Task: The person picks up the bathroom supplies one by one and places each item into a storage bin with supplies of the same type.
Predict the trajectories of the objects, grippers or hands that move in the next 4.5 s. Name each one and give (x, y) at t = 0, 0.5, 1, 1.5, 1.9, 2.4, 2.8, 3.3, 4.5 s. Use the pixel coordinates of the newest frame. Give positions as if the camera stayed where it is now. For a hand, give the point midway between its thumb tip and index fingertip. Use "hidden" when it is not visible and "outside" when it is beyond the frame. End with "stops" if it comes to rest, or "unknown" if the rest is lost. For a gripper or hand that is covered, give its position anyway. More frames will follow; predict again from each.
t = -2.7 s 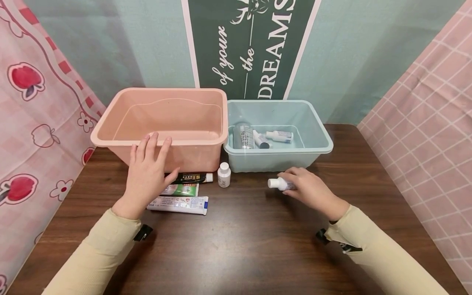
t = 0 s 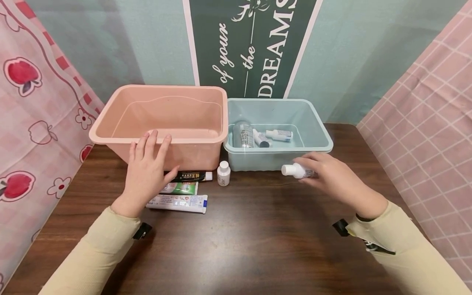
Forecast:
small white bottle: (297, 170) (300, 164) (301, 157) (302, 148) (299, 142) (294, 129) (293, 126) (291, 122) (288, 114)
right hand: (304, 173) (306, 166) (307, 160) (308, 152) (307, 145) (301, 132) (300, 129) (299, 126) (295, 118)

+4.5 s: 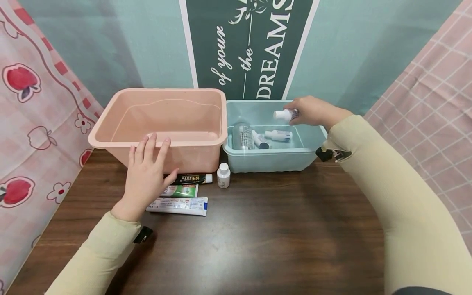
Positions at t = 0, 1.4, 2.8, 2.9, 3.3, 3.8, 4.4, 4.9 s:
small white bottle: (286, 115) (283, 122) (276, 143) stops
right hand: (293, 119) (292, 113) (297, 124) (296, 126) (297, 132) (301, 136) (303, 148) (302, 159)

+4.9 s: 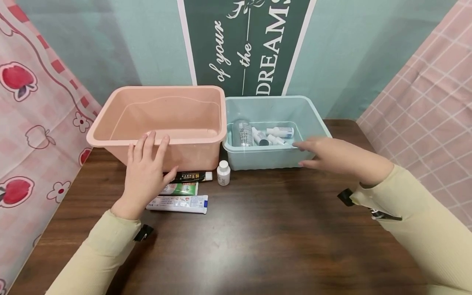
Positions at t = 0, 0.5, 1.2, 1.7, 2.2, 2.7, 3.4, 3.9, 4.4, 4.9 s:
right hand: (303, 156) (298, 165) (290, 172) (289, 173) (283, 173) (277, 172) (263, 173) (251, 172) (242, 172) (234, 174)

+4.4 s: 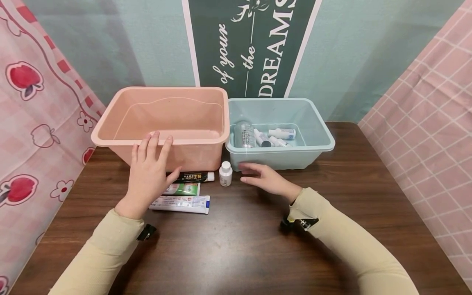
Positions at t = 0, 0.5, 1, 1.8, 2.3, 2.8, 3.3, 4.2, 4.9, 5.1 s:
small white bottle: (226, 174) (226, 174) (224, 179) (224, 184) (227, 186) (228, 185) (230, 184) (237, 183) (244, 180) (245, 180)
right hand: (244, 173) (236, 175) (231, 175) (226, 183) (228, 184) (229, 184) (231, 183) (238, 185) (247, 182) (248, 182)

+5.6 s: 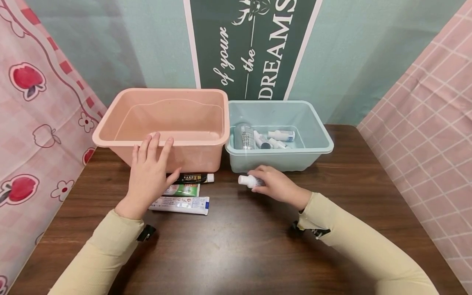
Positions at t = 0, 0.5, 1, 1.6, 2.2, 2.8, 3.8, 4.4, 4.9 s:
small white bottle: (251, 181) (258, 181) (264, 180) (270, 179) (274, 178) (279, 178) (284, 177) (291, 176) (297, 171)
right hand: (255, 183) (262, 183) (269, 182) (275, 181) (280, 181) (285, 179) (291, 179) (298, 178) (304, 174)

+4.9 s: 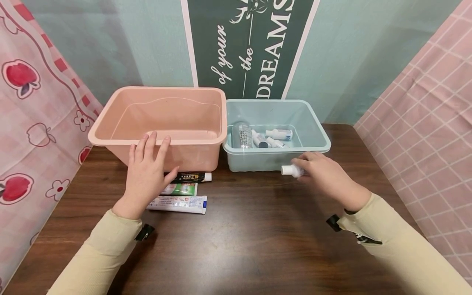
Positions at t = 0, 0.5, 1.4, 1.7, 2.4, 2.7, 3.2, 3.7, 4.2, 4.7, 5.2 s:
small white bottle: (294, 170) (299, 159) (298, 145) (295, 137) (286, 130) (285, 124) (285, 118) (284, 118) (285, 120) (288, 124) (285, 144)
right hand: (301, 173) (307, 161) (306, 147) (301, 139) (292, 133) (292, 128) (292, 121) (293, 122) (298, 124) (299, 121) (302, 117)

